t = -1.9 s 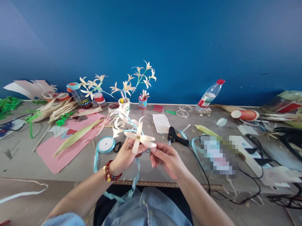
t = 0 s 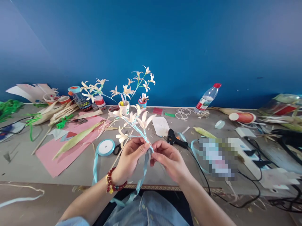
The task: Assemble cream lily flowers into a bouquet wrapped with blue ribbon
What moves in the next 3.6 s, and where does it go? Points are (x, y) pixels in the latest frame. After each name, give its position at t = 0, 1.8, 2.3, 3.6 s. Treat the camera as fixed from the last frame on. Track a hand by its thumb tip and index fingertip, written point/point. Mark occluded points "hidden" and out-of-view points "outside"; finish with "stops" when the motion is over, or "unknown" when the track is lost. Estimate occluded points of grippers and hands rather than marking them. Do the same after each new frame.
cream lily bouquet with blue-wrapped stem: (135, 127) (123, 137) (131, 132) (130, 138)
light blue ribbon strand: (145, 169) (153, 175) (170, 172) (165, 176)
left hand: (148, 143)/(147, 145) (143, 142)/(142, 143) (146, 146)/(148, 149) (144, 155)/(143, 157)
right hand: (153, 155)/(153, 152) (153, 152)/(152, 157) (167, 149)/(170, 158) (155, 150)/(156, 155)

